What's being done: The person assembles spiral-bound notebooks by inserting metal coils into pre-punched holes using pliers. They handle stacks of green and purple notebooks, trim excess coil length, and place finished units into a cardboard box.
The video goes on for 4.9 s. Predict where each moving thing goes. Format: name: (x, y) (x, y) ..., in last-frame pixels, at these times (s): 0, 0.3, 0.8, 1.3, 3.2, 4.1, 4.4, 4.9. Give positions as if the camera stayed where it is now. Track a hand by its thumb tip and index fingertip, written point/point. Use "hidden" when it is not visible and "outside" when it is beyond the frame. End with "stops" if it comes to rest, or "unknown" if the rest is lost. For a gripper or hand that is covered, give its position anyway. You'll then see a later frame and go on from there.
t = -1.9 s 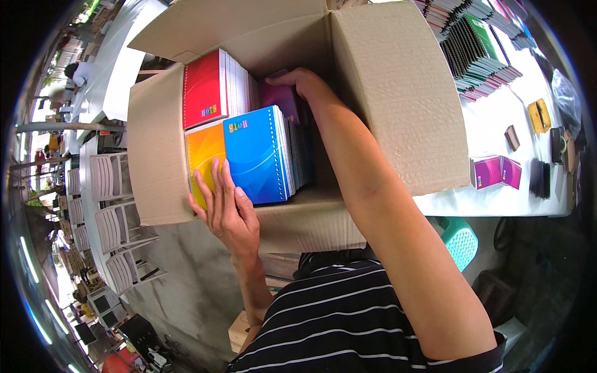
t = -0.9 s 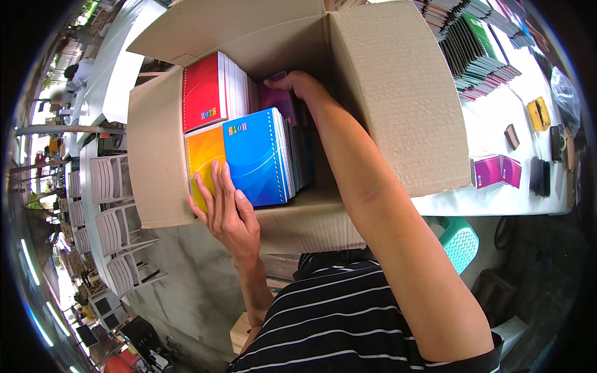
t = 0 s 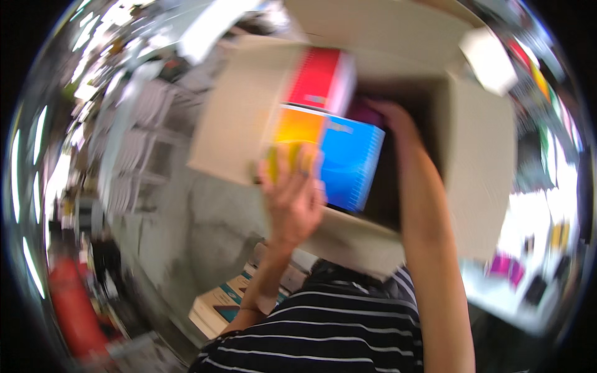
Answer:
thick stack of purple notebooks: (366, 114) (369, 110) (366, 110) (359, 112) (478, 142) (509, 276) (513, 262) (515, 264)
left hand: (314, 182)/(314, 152) (323, 185)/(320, 153) (320, 183)/(318, 153) (308, 181)/(310, 153) (307, 192)/(294, 142) (492, 260)/(491, 231) (507, 260)/(509, 238) (520, 263)/(516, 233)
right hand: (362, 99)/(359, 102) (364, 96)/(370, 106) (363, 94)/(367, 103) (355, 98)/(357, 110) (528, 129)/(502, 110) (534, 285)/(529, 274) (532, 272)/(527, 265) (529, 283)/(523, 284)

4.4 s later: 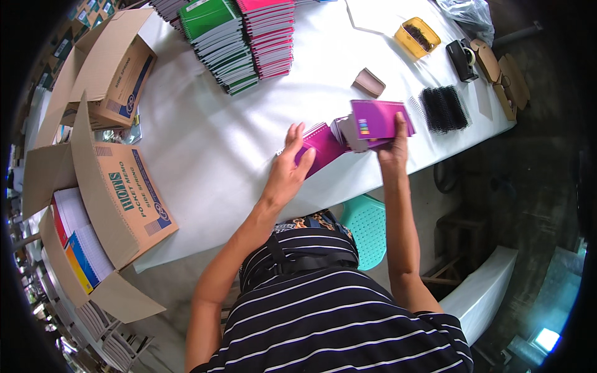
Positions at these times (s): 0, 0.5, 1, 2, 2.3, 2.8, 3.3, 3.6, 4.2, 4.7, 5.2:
left hand: (313, 151)/(298, 125) (359, 126)/(323, 103) (363, 129)/(332, 108) (355, 141)/(349, 121) (351, 137)/(346, 119) (357, 134)/(345, 114) (295, 163)/(266, 145) (289, 162)/(262, 143) (301, 149)/(284, 127) (305, 136)/(293, 114) (229, 245)/(217, 226)
right hand: (402, 114)/(391, 113) (410, 129)/(412, 133) (398, 114)/(388, 121) (401, 121)/(396, 122) (402, 122)/(399, 120) (424, 127)/(418, 122) (321, 140)/(328, 127) (356, 123)/(367, 103) (368, 133)/(379, 100) (337, 146)/(325, 111) (66, 191)/(68, 178)

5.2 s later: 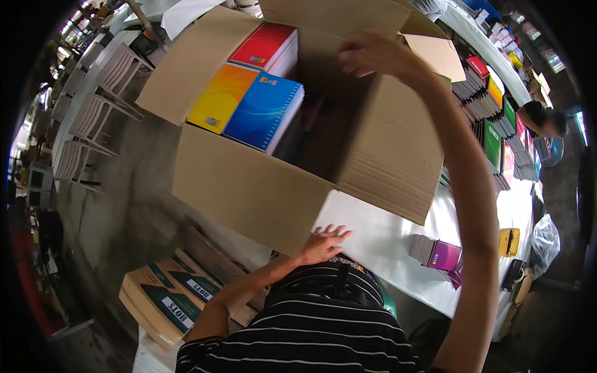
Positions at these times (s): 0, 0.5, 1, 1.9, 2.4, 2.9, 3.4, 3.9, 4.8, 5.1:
small stack of purple notebooks: hidden hidden hidden (347, 63) (412, 276) (457, 268) (446, 260) (440, 257) (446, 259) (446, 259)
left hand: (341, 251)/(353, 232) (266, 238)/(267, 227) (269, 227)/(272, 214) (295, 231)/(303, 215) (391, 243)/(398, 219) (439, 252)/(433, 223) (437, 255)/(430, 225) (435, 250)/(433, 227) (434, 234)/(423, 217) (462, 219)/(451, 210)
right hand: (352, 62)/(352, 57) (323, 95)/(328, 94) (331, 98)/(331, 102) (331, 45)/(362, 36) (418, 263)/(414, 248) (446, 264)/(445, 235) (455, 259)/(460, 259) (465, 268)/(467, 267) (473, 280)/(483, 279) (447, 299)/(444, 296)

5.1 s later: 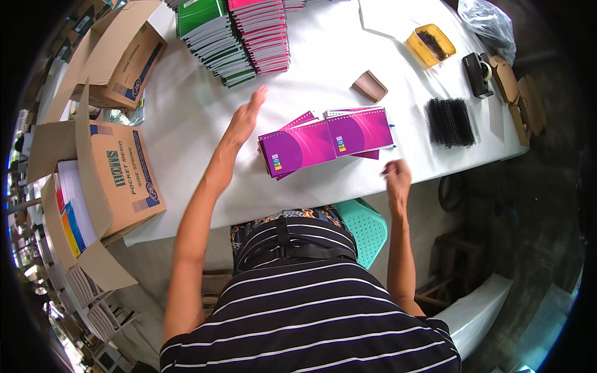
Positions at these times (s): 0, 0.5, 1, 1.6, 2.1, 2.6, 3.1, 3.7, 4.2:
thick stack of purple notebooks: (359, 131) (359, 131) (361, 133) (357, 126) (357, 126) (357, 126) (356, 131) (369, 126) (373, 127)
small stack of purple notebooks: (297, 149) (297, 149) (297, 149) (297, 149) (297, 149) (297, 149) (294, 148) (307, 139) (311, 138)
left hand: (261, 94)/(268, 92) (320, 95)/(311, 103) (391, 103)/(365, 117) (374, 91)/(356, 103) (379, 93)/(361, 111) (323, 56)/(319, 64) (255, 157)/(274, 158) (278, 143)/(291, 143) (285, 143)/(296, 143)
right hand: (390, 167)/(384, 166) (325, 187)/(320, 188) (372, 165)/(360, 161) (375, 180)/(361, 173) (361, 175)/(348, 170) (386, 169)/(377, 166) (384, 143)/(379, 129) (394, 140)/(387, 130) (397, 143)/(390, 131)

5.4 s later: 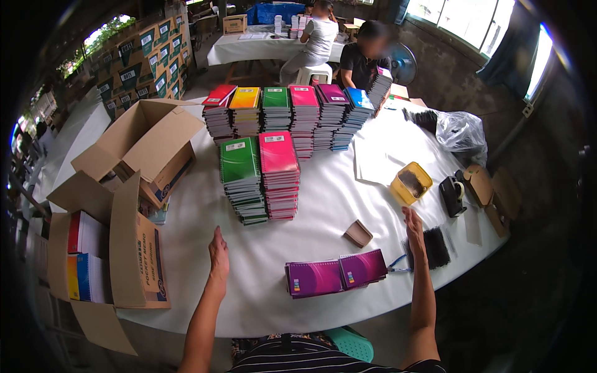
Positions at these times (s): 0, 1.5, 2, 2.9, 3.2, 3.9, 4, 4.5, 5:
stack of green spiral notebooks: (243, 175) (256, 177) (245, 175) stops
stack of pink spiral notebooks: (280, 171) (300, 171) (284, 169) stops
left hand: (216, 231)/(220, 228) (247, 199)/(253, 196) (241, 238)/(239, 232) (278, 322)/(268, 311) (275, 330)/(264, 324) (292, 309)/(283, 304) (293, 309)/(284, 304) (277, 338)/(273, 331) (284, 277)/(262, 254)
right hand: (408, 209)/(401, 208) (306, 189)/(297, 192) (409, 261)/(408, 254) (386, 282)/(385, 272) (384, 282)/(382, 270) (388, 285)/(385, 272) (388, 285)/(386, 272) (384, 271)/(383, 261) (369, 289)/(367, 286)

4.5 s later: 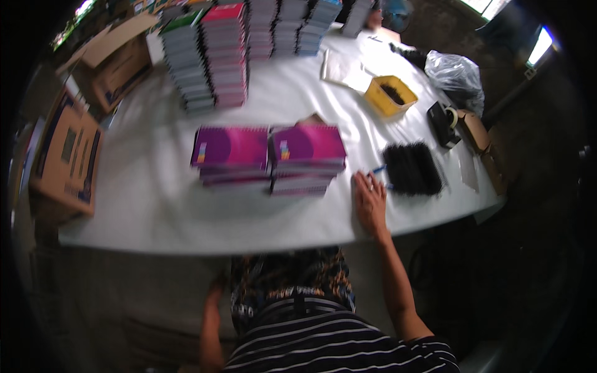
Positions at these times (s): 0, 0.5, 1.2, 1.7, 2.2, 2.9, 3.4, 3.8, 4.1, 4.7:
small stack of purple notebooks: (231, 153) (231, 153) (231, 153) (231, 153) (231, 153) (238, 152) (251, 141) stops
unbound purple notebook: (231, 146) (231, 146) (230, 149) (235, 191) (280, 227) (299, 204) (298, 208) (280, 219) stops
left hand: (227, 278)/(224, 270) (195, 139)/(186, 125) (208, 142)/(212, 139) (203, 185)/(212, 149) (273, 232)/(239, 181) (236, 192)/(227, 177) (250, 223)/(232, 180) (284, 227)/(253, 179) (301, 220)/(309, 191) (302, 223)/(307, 191)
right hand: (359, 191)/(357, 177) (331, 198)/(327, 190) (302, 204)/(298, 197) (285, 205)/(296, 176) (289, 227)/(291, 217) (311, 206)/(315, 198) (309, 210)/(310, 204) (292, 221)/(294, 212) (357, 189)/(361, 178) (387, 155)/(390, 154)

